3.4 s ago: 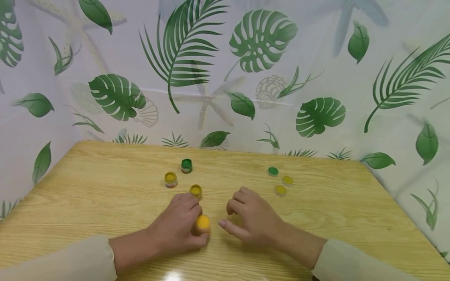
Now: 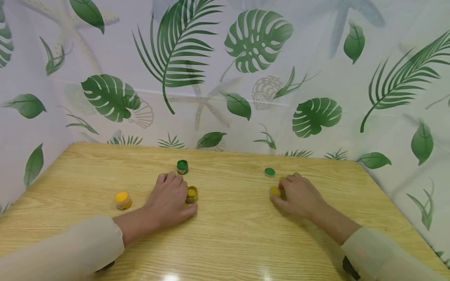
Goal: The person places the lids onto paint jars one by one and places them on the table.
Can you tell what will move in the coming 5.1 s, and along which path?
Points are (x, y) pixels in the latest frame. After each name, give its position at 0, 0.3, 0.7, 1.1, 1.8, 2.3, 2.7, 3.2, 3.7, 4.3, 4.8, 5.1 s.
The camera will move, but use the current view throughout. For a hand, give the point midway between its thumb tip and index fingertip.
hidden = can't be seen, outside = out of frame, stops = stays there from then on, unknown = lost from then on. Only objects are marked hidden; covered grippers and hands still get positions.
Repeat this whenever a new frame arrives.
ochre paint jar: (192, 194) (193, 195) (192, 199) (193, 205) (205, 223) (214, 230) (216, 232) (215, 233) (217, 234) stops
ochre jar lid: (275, 192) (275, 192) (273, 193) (262, 201) (242, 216) (232, 226) (231, 225) (224, 227) (222, 229) (220, 232) stops
left hand: (198, 195) (200, 195) (200, 196) (200, 202) (212, 219) (219, 225) (222, 227) (223, 228) stops
right hand: (280, 190) (280, 189) (277, 190) (267, 198) (249, 212) (240, 220) (239, 219) (232, 220) (231, 223) (229, 226) stops

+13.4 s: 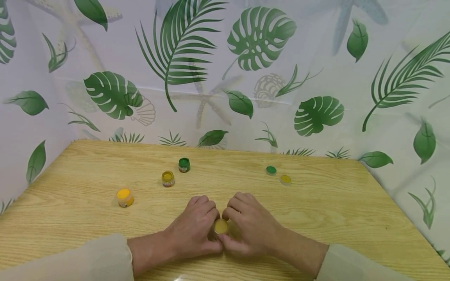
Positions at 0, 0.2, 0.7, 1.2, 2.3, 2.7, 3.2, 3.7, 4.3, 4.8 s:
ochre paint jar: (220, 229) (221, 229) (220, 230) (220, 230) (220, 228) (220, 229) (222, 231) (221, 230) (202, 221) (177, 210)
ochre jar lid: (221, 226) (221, 227) (220, 227) (221, 227) (221, 226) (221, 227) (223, 229) (221, 228) (203, 218) (177, 207)
left hand: (226, 225) (226, 225) (227, 227) (227, 225) (227, 226) (228, 224) (230, 227) (229, 227) (212, 216) (190, 205)
right hand: (231, 222) (231, 222) (230, 223) (230, 222) (229, 223) (229, 222) (232, 223) (231, 223) (241, 210) (264, 191)

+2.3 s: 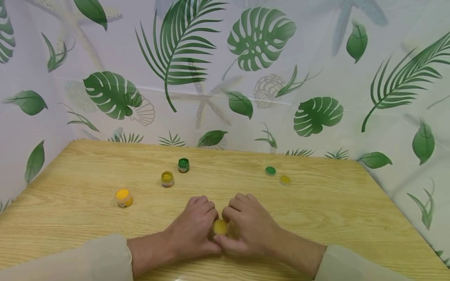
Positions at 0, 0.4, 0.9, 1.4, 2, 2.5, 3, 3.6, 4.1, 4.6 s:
ochre paint jar: (219, 229) (219, 230) (222, 232) (220, 231) (202, 222) (177, 211) (150, 199) (129, 185) stops
ochre jar lid: (220, 226) (220, 227) (222, 230) (220, 228) (203, 219) (177, 207) (150, 196) (129, 182) stops
left hand: (226, 226) (227, 225) (229, 227) (229, 227) (211, 216) (189, 205) (164, 193) (145, 183) (173, 178) (179, 179)
right hand: (229, 223) (228, 222) (231, 223) (230, 224) (240, 211) (264, 192) (288, 180) stops

